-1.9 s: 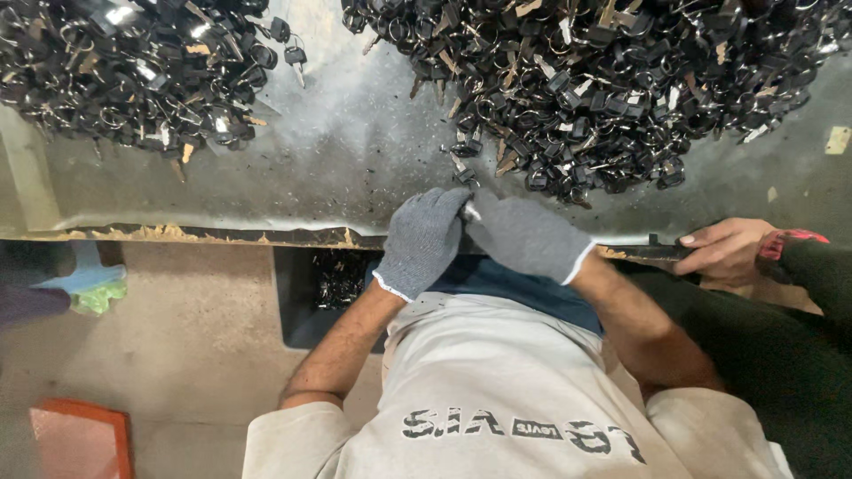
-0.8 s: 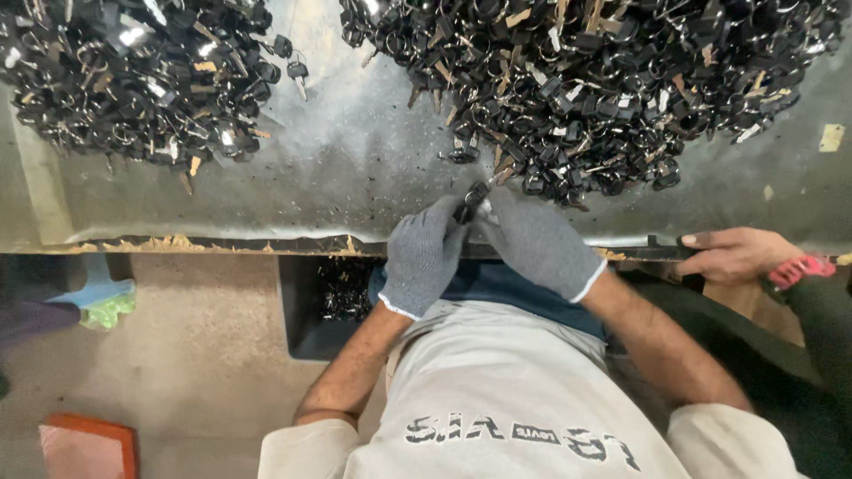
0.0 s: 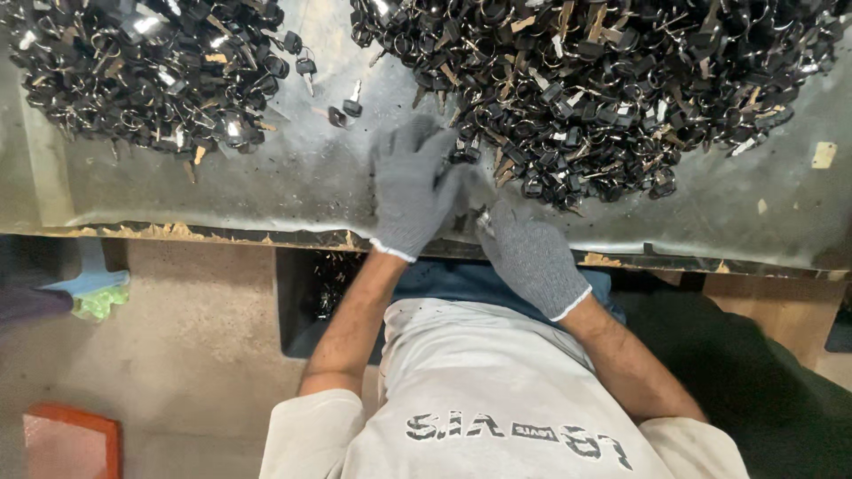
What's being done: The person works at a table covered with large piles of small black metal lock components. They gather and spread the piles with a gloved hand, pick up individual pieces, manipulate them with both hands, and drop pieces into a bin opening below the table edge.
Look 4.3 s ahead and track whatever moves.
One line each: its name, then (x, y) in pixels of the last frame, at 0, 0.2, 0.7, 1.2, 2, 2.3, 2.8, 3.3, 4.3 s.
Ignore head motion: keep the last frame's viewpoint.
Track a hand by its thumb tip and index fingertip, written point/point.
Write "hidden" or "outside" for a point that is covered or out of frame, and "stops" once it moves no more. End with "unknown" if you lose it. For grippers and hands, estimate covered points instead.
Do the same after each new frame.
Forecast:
pair of black-headed keys on a ring: (346, 110) (314, 94) stops
pair of black-headed keys on a ring: (463, 153) (480, 186) (460, 194) (459, 190) (457, 192) (454, 198) (454, 197) (462, 184) (474, 188)
small metal trimming knife: (483, 217) (495, 223) (487, 214) (469, 199) (477, 200) (467, 223) (459, 246) (474, 202) (478, 205)
left hand: (454, 168)/(442, 148) (477, 198)/(481, 180) (462, 204)/(451, 183) (453, 211)/(453, 201) (448, 221)/(446, 199) (452, 223)/(442, 223) (456, 208)/(449, 185) (455, 205)/(453, 189) (456, 213)/(458, 198)
right hand: (485, 230)/(505, 193) (489, 234)/(505, 184) (484, 232)/(501, 189) (478, 210)/(486, 207) (470, 222)/(476, 184) (472, 231)/(484, 221) (462, 263)/(468, 230) (473, 223)/(485, 180) (488, 209)/(499, 191)

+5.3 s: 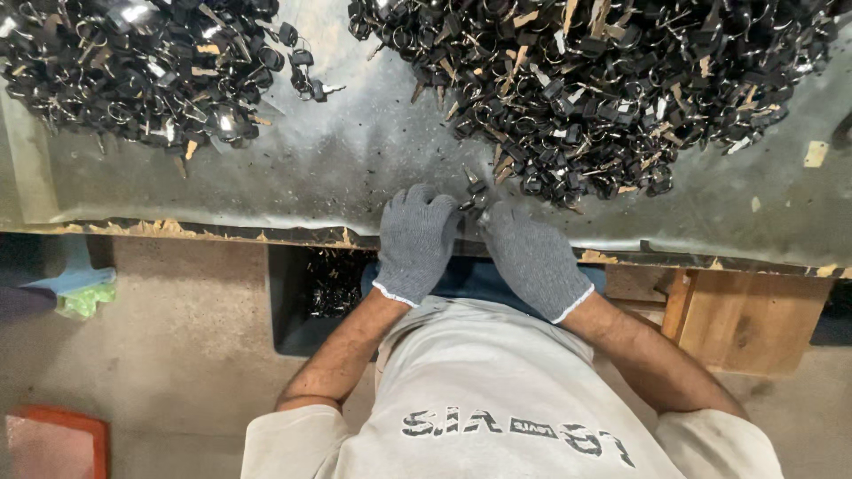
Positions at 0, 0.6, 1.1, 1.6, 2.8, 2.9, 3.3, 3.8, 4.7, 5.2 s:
pair of black-headed keys on a ring: (475, 194) (466, 187) (252, 122) stops
pair of black-headed keys on a ring: hidden hidden (462, 129) (449, 165) (447, 197) (455, 193) (459, 190) stops
small metal trimming knife: (485, 217) (481, 197) (483, 203) (506, 233) (483, 213) (478, 209) hidden hidden (468, 213) (477, 204)
left hand: (453, 216)/(449, 208) (455, 215)/(460, 192) (452, 144)/(447, 112) (478, 234)/(480, 208) (455, 209)/(436, 167) (455, 206)/(443, 181) (449, 210)/(451, 195) (451, 209)/(453, 194) (446, 218)/(458, 195) (445, 221)/(449, 184)
right hand: (487, 234)/(499, 203) (476, 217)/(485, 186) (478, 218)/(496, 195) (486, 241)/(487, 220) (480, 228)/(497, 180) (471, 225)/(484, 180) (478, 210)/(486, 203) (476, 205)/(489, 194) (472, 223)/(483, 207) (473, 226)/(485, 177)

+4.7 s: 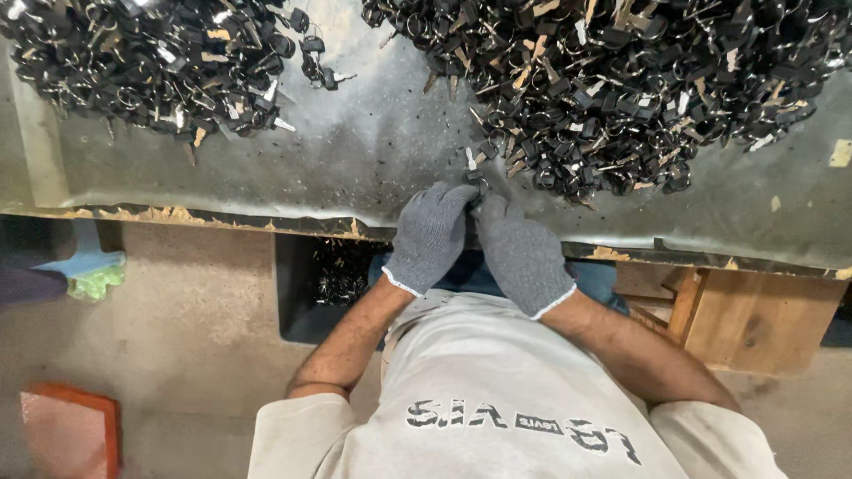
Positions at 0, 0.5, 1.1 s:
small metal trimming knife: (479, 208) (490, 199) (495, 194)
right hand: (484, 218)/(495, 202) (485, 222)/(499, 172) (487, 216)/(500, 176)

